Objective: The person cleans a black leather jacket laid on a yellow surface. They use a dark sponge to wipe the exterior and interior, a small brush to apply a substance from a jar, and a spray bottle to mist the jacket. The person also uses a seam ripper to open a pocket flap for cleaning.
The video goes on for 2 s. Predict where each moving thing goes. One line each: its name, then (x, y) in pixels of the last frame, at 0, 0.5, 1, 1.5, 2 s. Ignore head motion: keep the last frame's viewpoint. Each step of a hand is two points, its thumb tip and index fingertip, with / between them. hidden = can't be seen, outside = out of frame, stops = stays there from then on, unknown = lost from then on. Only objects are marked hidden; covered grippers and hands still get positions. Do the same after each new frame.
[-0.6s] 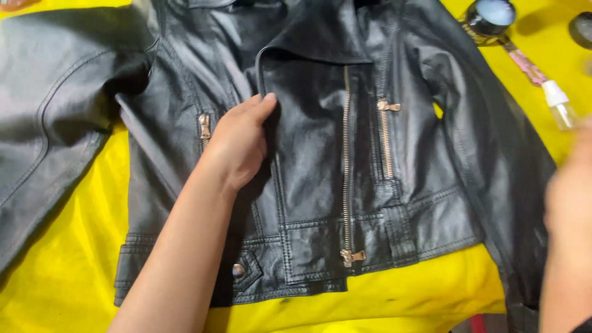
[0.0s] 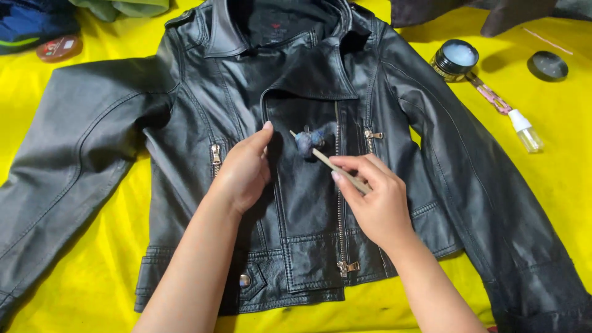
wooden stick with blue-gray swab tip: (326, 159) (327, 156) (331, 158) (330, 151) (339, 153)
right hand: (337, 175)/(333, 163) (341, 173)/(337, 162) (343, 170)/(346, 167) (350, 163)/(349, 155) (355, 164)/(358, 160)

